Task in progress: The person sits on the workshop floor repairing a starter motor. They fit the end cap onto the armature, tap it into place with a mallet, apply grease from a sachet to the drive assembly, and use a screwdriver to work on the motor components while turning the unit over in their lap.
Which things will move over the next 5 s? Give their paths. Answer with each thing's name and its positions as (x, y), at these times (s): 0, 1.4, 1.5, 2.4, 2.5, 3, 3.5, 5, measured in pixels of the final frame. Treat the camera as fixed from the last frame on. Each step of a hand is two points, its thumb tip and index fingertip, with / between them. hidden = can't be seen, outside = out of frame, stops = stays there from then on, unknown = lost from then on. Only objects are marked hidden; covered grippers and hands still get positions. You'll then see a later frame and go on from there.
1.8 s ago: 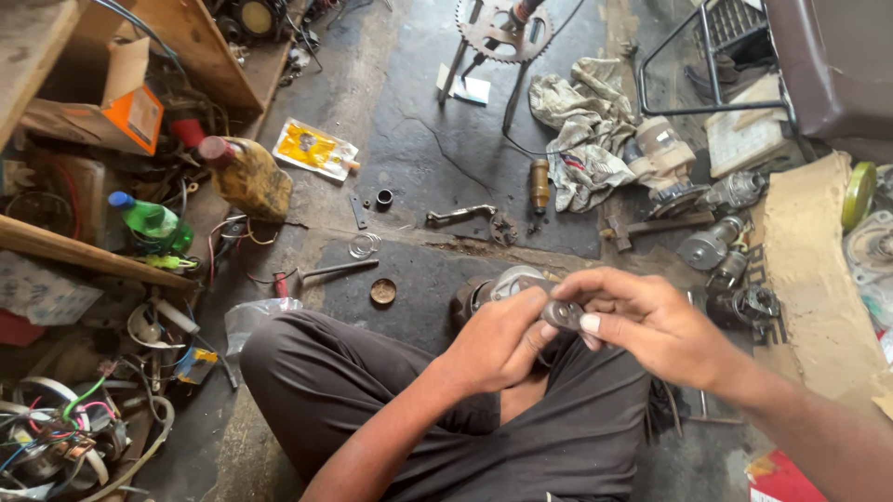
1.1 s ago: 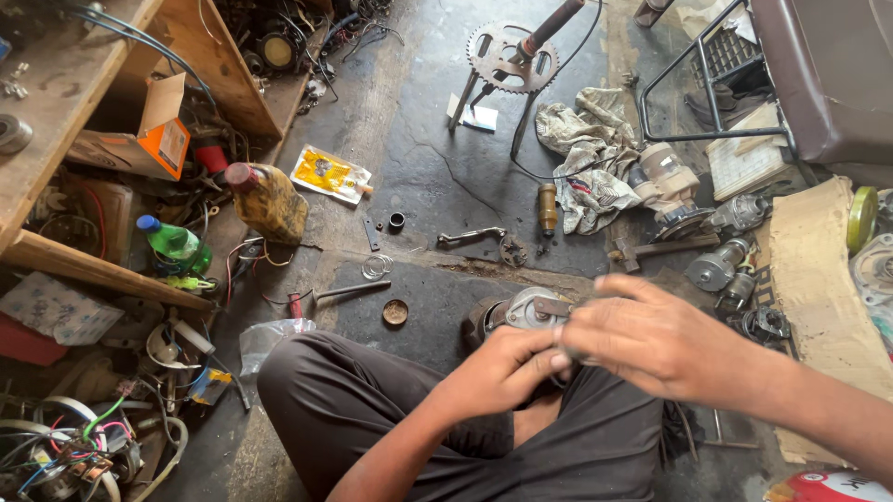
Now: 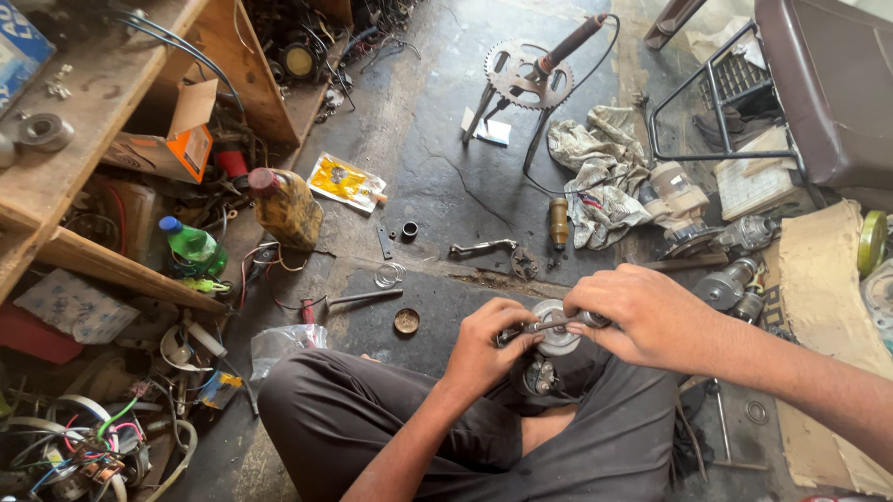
small metal drive gear: (587, 317) (542, 323) (546, 321) (565, 312) stops
right hand: (579, 335)/(572, 312) (576, 334)/(567, 323) (567, 337)/(567, 316) (581, 328)/(555, 292) (577, 340)/(566, 296) (582, 326)/(553, 299) (574, 330)/(550, 293) (580, 315)/(548, 297)

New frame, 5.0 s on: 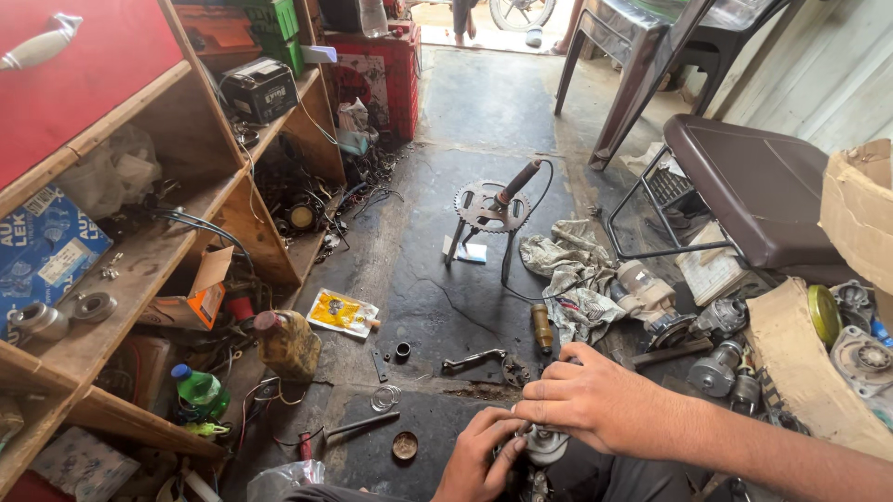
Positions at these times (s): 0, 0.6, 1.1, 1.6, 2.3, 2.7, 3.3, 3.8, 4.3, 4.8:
starter motor with silver end plate: (543, 459) (538, 458) (539, 457) (538, 462) (533, 429) (543, 467) (541, 472) (542, 474) (540, 474) (533, 475)
left hand: (524, 447)/(519, 427) (530, 449)/(513, 425) (530, 449)/(513, 423) (531, 449)/(511, 425) (520, 430)/(520, 414) (530, 445)/(518, 432) (525, 457)/(525, 435) (540, 458)/(527, 420) (534, 453)/(521, 422) (533, 454)/(518, 419)
right hand: (552, 428)/(518, 413) (551, 432)/(514, 416) (555, 433)/(520, 414) (552, 436)/(514, 419) (554, 423)/(517, 409) (565, 427)/(523, 419) (567, 431)/(519, 420) (549, 450)/(544, 422) (553, 443)/(541, 429) (549, 441)/(536, 421)

